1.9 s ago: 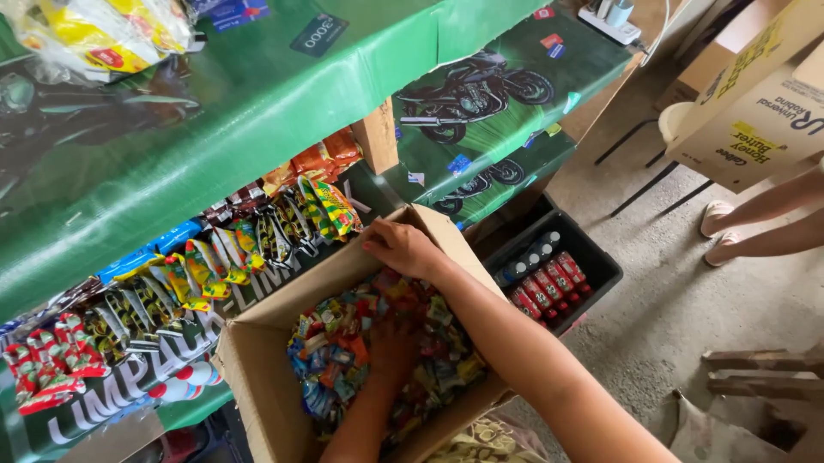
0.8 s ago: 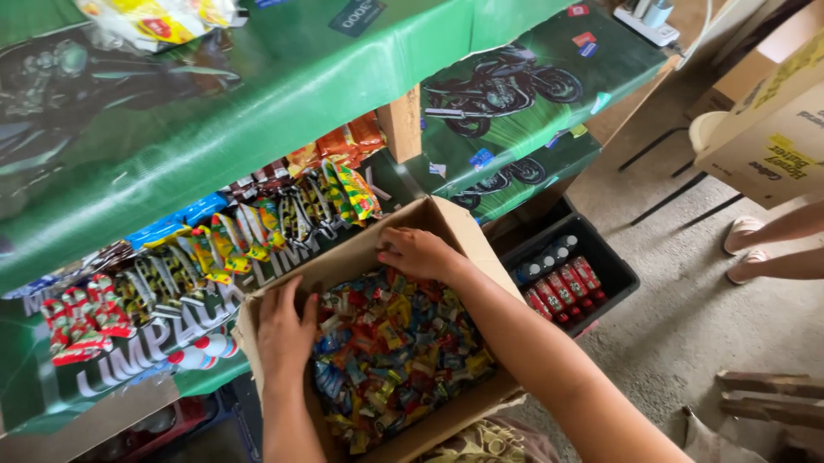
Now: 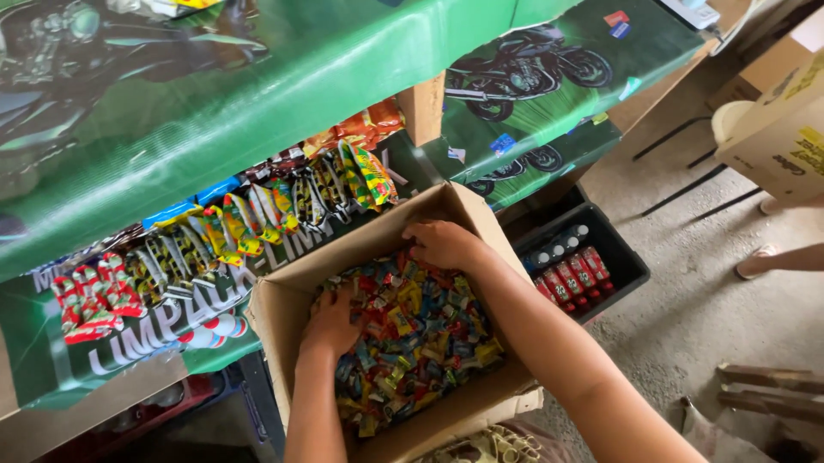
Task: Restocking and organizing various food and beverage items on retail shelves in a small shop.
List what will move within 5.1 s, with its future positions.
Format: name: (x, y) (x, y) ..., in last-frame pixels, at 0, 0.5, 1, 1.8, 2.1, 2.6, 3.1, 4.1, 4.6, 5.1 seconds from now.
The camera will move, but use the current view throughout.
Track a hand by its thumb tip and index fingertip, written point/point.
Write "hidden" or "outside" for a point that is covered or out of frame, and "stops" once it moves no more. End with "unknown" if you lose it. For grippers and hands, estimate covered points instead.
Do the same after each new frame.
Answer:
handful of wrapped candies: hidden hidden (376, 277) (488, 321) (535, 352) (529, 378) (527, 391) outside outside outside
left hand: (367, 321)/(350, 283) (389, 354)/(369, 295) (373, 331)/(387, 293) (492, 337)/(500, 314) (542, 363)/(548, 347) (533, 392)/(541, 377) (534, 396)/(531, 363) outside outside outside
right hand: (414, 252)/(406, 235) (408, 254)/(405, 244) (413, 278)/(402, 255) (516, 302)/(504, 290) (566, 335)/(552, 335) (555, 360)/(549, 336) (563, 381)/(551, 365) outside outside outside

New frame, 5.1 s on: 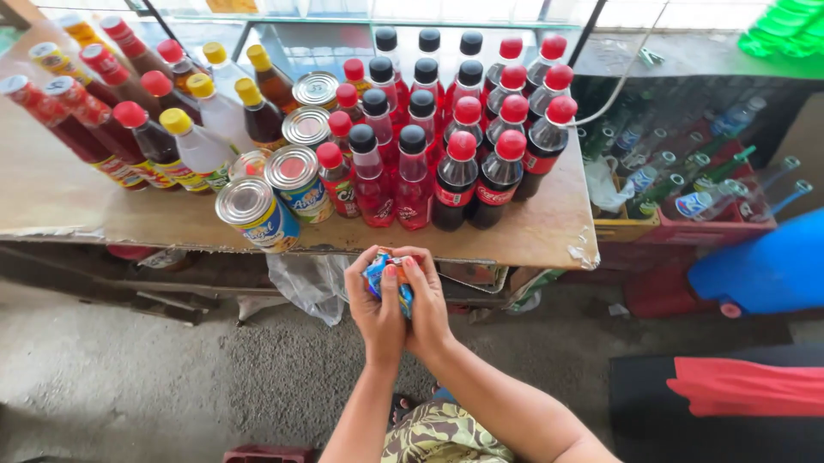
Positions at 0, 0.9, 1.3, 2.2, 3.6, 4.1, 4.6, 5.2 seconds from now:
handful of wrapped candies: (389, 277) (532, 239) (521, 247) (320, 345) hidden hidden hidden hidden
small Coca-Cola bottle: (453, 189) (453, 189) (453, 189) (453, 189) (453, 189) (453, 189) (453, 189) (450, 213)
left hand: (385, 269)/(372, 252) (546, 235)/(536, 213) (535, 243)/(529, 217) (326, 333)/(310, 327) unknown
right hand: (410, 260)/(399, 256) (558, 228)/(550, 223) (534, 236)/(526, 223) (331, 309)/(305, 311) outside (408, 367)/(381, 347) (525, 176)/(535, 155) (491, 199)/(502, 151)

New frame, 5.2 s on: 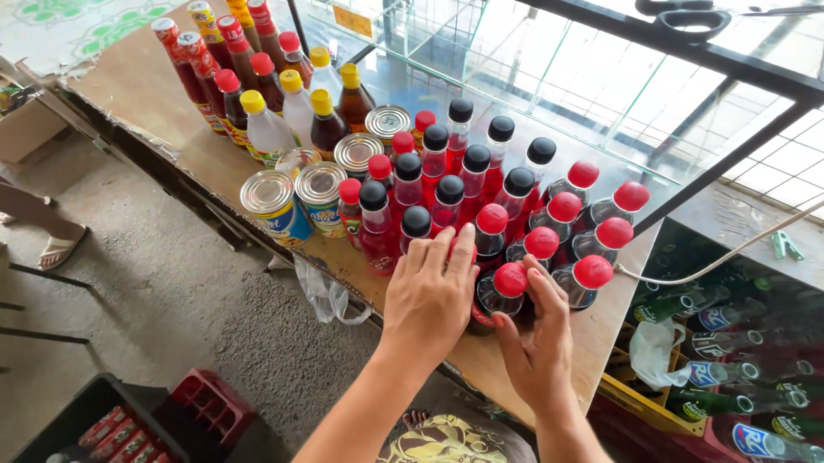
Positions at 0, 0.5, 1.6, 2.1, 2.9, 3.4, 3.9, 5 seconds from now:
small Coca-Cola bottle: (452, 298) (450, 316) (347, 330) (252, 390) outside outside outside outside
small Coca-Cola bottle: (496, 298) (504, 312) hidden hidden outside outside outside hidden
left hand: (471, 271)/(475, 229) (466, 312)/(442, 270) (365, 365)/(307, 333) outside/(194, 432) unknown

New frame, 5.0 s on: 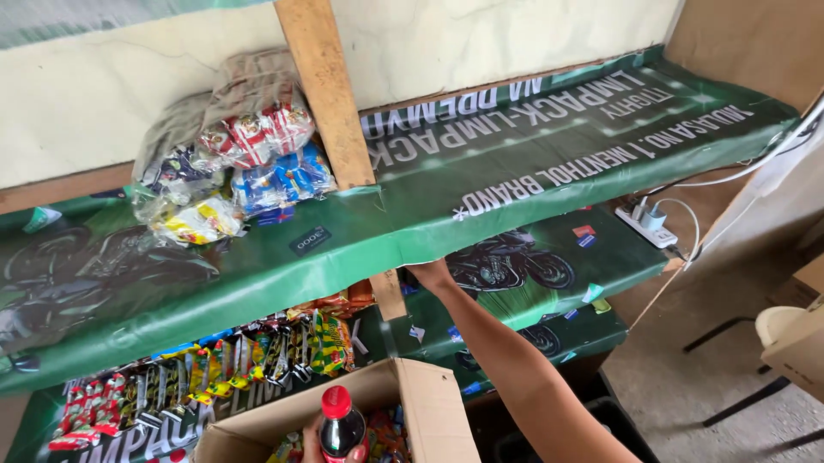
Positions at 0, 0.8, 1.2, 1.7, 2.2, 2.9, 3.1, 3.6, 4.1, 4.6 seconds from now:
small Coca-Cola bottle: (341, 433) (340, 441) (341, 429) (347, 443) (342, 431) (400, 393) (439, 316) (432, 264) (424, 263) hidden
left hand: (358, 442)/(326, 406) (358, 456)/(322, 422) (359, 448)/(324, 413) (361, 450)/(326, 416) (356, 450)/(318, 416) (388, 458)/(347, 400) (375, 440)/(344, 395) (371, 436)/(358, 410) (367, 431)/(360, 408) (362, 446)/(357, 428)
right hand: (397, 259)/(400, 245) (399, 262)/(397, 253) (398, 265)/(401, 252) (409, 268)/(410, 256) (395, 377)/(390, 357) (399, 433)/(401, 374) (428, 350)/(441, 306) (423, 278)/(444, 247) (419, 274)/(433, 252) (413, 265)/(414, 255)

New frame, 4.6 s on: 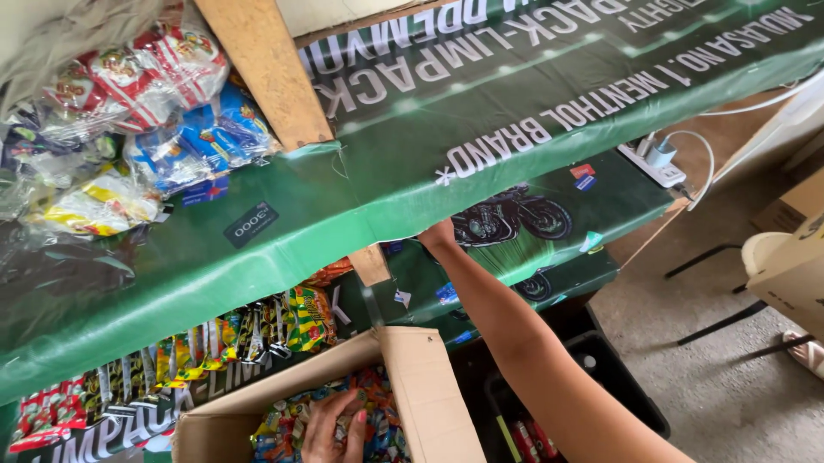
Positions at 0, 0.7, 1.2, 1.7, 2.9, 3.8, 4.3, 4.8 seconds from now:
left hand: (358, 411)/(352, 394) (377, 393)/(375, 381) outside/(489, 459) outside unknown
right hand: (412, 216)/(413, 205) (451, 279)/(476, 247) outside/(578, 459) outside unknown

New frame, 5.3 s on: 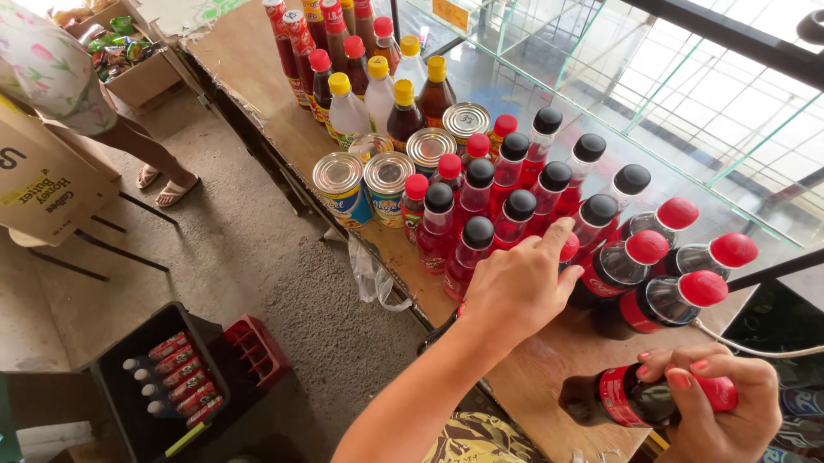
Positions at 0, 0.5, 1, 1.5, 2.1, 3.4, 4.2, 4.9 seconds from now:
small Coca-Cola bottle: (633, 395) (623, 396) (564, 400) (478, 370) (251, 337) outside outside hidden
small Coca-Cola bottle: (444, 337) (428, 359) (329, 389) (114, 449) outside outside outside outside
small Coca-Cola bottle: (554, 255) (503, 302) (384, 312) (115, 347) outside outside outside outside
left hand: (577, 273)/(566, 219) (499, 302)/(487, 261) (368, 330)/(344, 293) (71, 381)/(9, 359) outside outside outside outside
right hand: (678, 363)/(703, 377) (661, 365)/(683, 379) (583, 374)/(601, 366) (477, 349)/(483, 341) (230, 304)/(235, 295) outside outside outside

